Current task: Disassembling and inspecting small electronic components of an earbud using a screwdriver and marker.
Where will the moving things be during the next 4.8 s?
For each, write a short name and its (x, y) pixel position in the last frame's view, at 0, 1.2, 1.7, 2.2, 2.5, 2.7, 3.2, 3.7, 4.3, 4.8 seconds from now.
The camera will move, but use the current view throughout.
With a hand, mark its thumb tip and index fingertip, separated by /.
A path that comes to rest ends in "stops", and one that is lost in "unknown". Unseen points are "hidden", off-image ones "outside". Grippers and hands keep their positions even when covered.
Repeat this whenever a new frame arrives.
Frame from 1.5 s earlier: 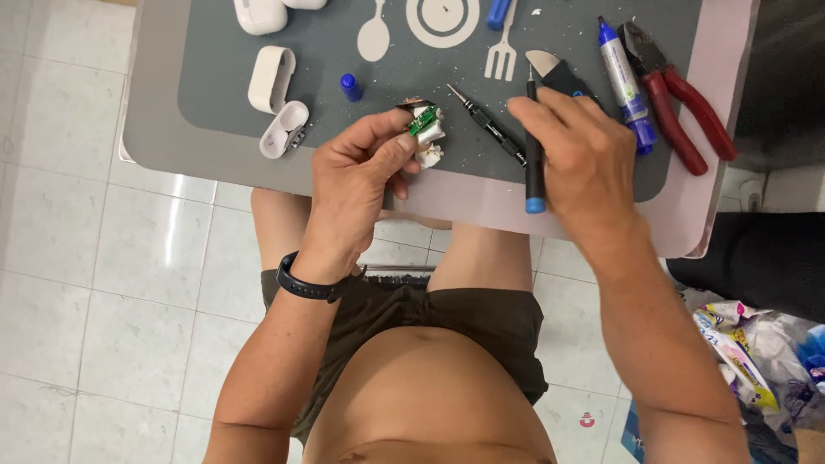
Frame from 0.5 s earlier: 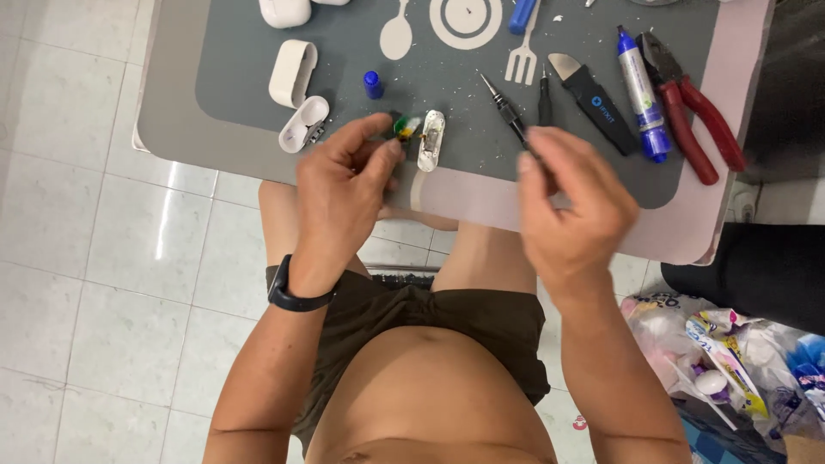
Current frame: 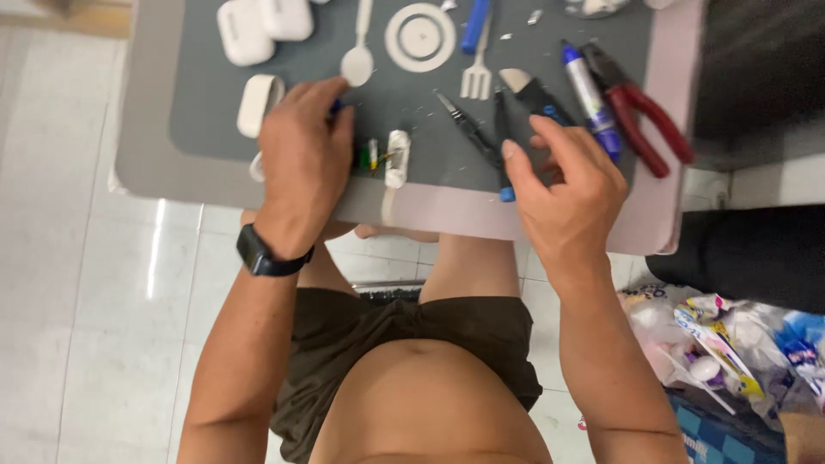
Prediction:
blue marker: (589, 99) (520, 165) (509, 190) (522, 194) (504, 156) (568, 86) (579, 72) stops
blue marker cap: (336, 106) (487, 122) (486, 148) (498, 148) (473, 102) (546, 39) (543, 29) stops
left hand: (343, 111)/(346, 79) (473, 104)/(483, 82) (482, 120)/(497, 119) (496, 120)/(474, 148) (406, 102)/(416, 75) (330, 131)/(339, 112) (340, 190)/(331, 161) (361, 174)/(369, 135) (358, 178)/(377, 131) (373, 189)/(377, 127)
right hand: (518, 143)/(534, 122) (537, 185)/(537, 162) (530, 194)/(490, 179) (537, 189)/(493, 195) (531, 162)/(493, 136) (573, 111)/(578, 74) (504, 323)/(507, 331) (601, 441)/(596, 433) (389, 191)/(386, 127) (375, 188)/(392, 137)

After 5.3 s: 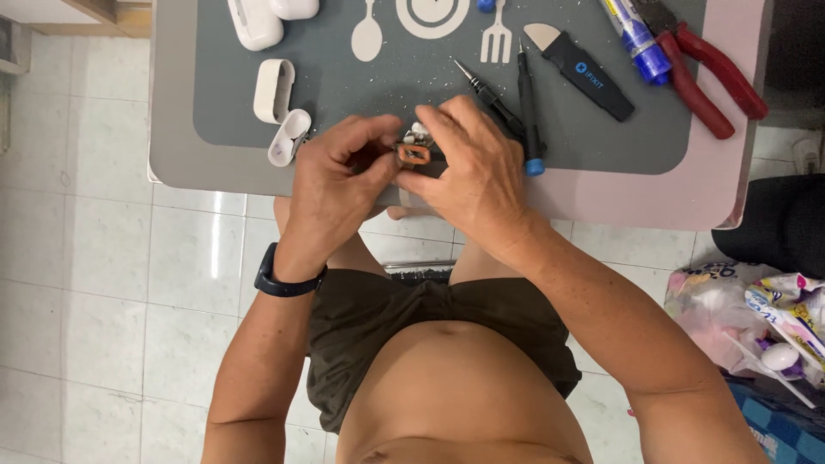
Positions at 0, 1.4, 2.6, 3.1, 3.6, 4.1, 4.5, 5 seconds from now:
earbud case inner assembly with green circuit board: (414, 146) (400, 152) (421, 140) (439, 134) (453, 131) (434, 144) (431, 143) (427, 144)
left hand: (401, 154)/(399, 129) (400, 156)/(384, 122) (407, 134)/(400, 107) (415, 105)/(416, 129) (420, 104)/(438, 108) (408, 145)/(408, 111) (429, 166)/(423, 124) (422, 159)/(416, 117)
right hand: (387, 173)/(415, 114) (420, 159)/(411, 124) (449, 142)/(446, 109) (465, 121)/(435, 121) (475, 120)/(445, 118) (461, 147)/(465, 113) (450, 153)/(461, 118) (447, 155)/(457, 121)

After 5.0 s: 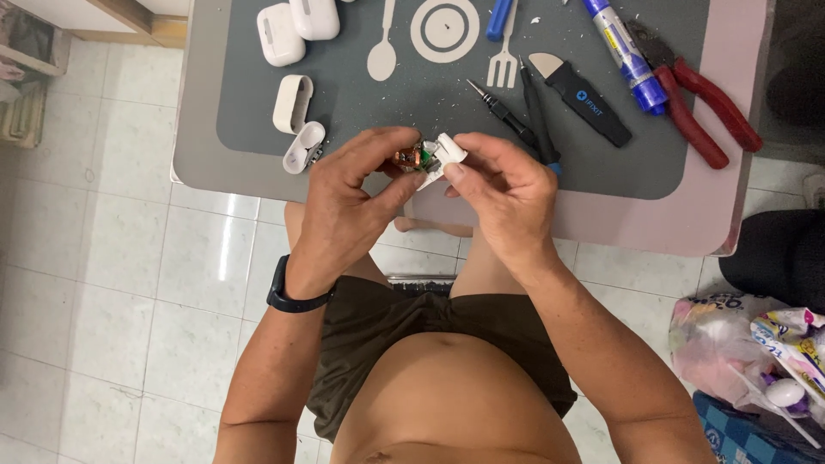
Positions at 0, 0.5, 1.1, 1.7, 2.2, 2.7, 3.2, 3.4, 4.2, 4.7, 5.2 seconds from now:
earbud case inner assembly with green circuit board: (432, 159) (432, 160) (430, 163) (429, 168) (432, 167) (430, 168) (432, 172) stops
left hand: (424, 172)/(420, 133) (422, 171)/(410, 135) (424, 174)/(416, 135) (427, 175)/(420, 146) (417, 177)/(433, 136) (420, 178)/(427, 151) (420, 177)/(424, 152) (424, 177)/(425, 149) (423, 173)/(425, 153) stops

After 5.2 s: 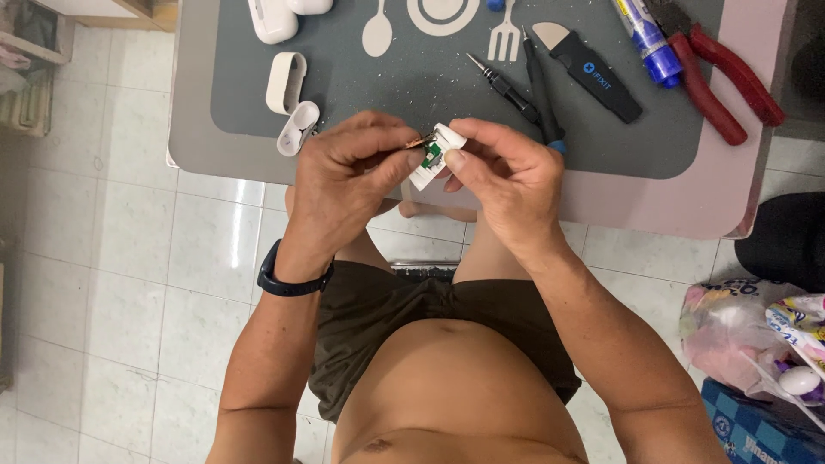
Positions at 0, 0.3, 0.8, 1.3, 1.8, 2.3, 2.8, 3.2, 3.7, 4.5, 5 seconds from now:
earbud case inner assembly with green circuit board: (433, 155) (436, 152) (440, 139) (441, 149) (442, 155) (436, 152) (417, 141) (412, 134) stops
black screwdriver with blue end: (540, 92) (540, 92) (540, 92) (540, 92) (540, 92) (540, 92) (540, 92) (540, 92) (540, 92) (533, 69) (576, 89)
left hand: (422, 156)/(421, 136) (422, 163)/(424, 136) (424, 151)/(415, 132) (431, 162)/(423, 135) (428, 170)/(431, 151) (427, 165)/(428, 142) (412, 149)/(409, 133) (412, 141)/(408, 125) stops
right hand: (451, 157)/(456, 126) (457, 150)/(461, 120) (456, 150)/(463, 114) (451, 165)/(460, 127) (448, 171)/(459, 141) (444, 169)/(454, 138) (440, 149)/(430, 126) (433, 139)/(424, 119) (437, 135)/(419, 123) (504, 123)/(501, 109) (585, 98)/(565, 87)

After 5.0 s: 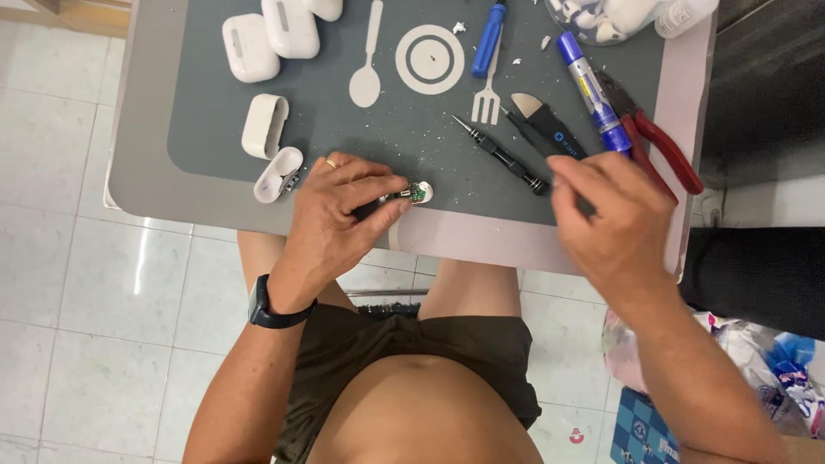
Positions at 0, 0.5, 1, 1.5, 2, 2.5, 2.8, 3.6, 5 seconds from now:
black screwdriver with blue end: (548, 155) (550, 92) (510, 66) (511, 64) (531, 176) (515, 213) (511, 213) (508, 213) (502, 105)
left hand: (410, 202)/(408, 187) (410, 201)/(407, 187) (409, 203)/(407, 187) (409, 202)/(407, 188) (409, 203)/(406, 188) (412, 202)/(409, 188) (412, 203)/(408, 188) (405, 198)/(426, 192) (406, 199)/(418, 184)
right hand: (568, 172)/(553, 162) (577, 80)/(581, 83) (521, 52)/(525, 63) (517, 57)/(533, 57) (545, 178)/(561, 171) (526, 217)/(536, 209) (522, 215)/(530, 209) (516, 214)/(526, 208) (532, 188)/(547, 179)

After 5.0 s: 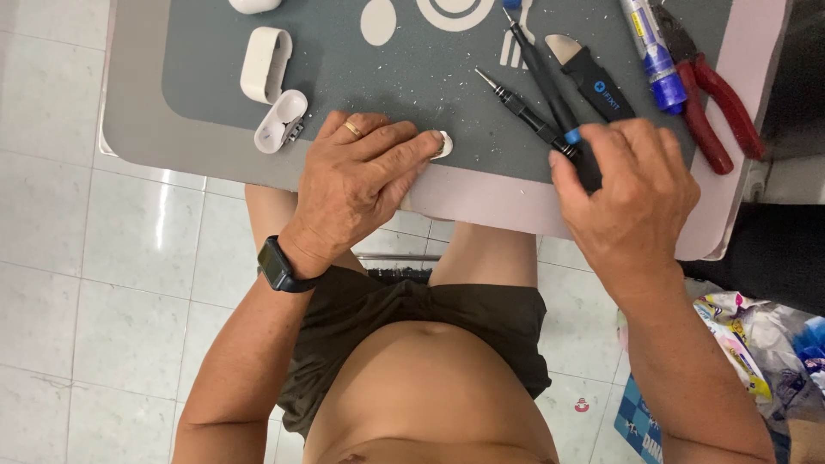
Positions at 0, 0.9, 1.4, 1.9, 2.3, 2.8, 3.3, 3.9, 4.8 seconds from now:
earbud case inner assembly with green circuit board: (440, 144) (444, 147) (442, 142) (442, 142) (444, 142) (443, 143) (435, 150) (424, 157) (419, 161)
black and silver precision screwdriver: (527, 115) (565, 86) (564, 80) (532, 93) (537, 92) (526, 110) hidden hidden hidden
left hand: (422, 151)/(436, 135) (426, 153)/(440, 142) (435, 150)/(436, 131) (434, 149)/(435, 131) (436, 151)/(436, 132) (436, 150)/(436, 132) (435, 154)/(430, 142) (430, 157)/(436, 137) (434, 165)/(435, 138)
right hand: (566, 145)/(584, 135) (539, 70)/(536, 32) (497, 88)/(531, 52) (477, 101)/(502, 70) (479, 96)/(501, 71) (465, 108)/(488, 94) (441, 117)/(460, 142) (441, 121)/(466, 143) (429, 117)/(454, 128)

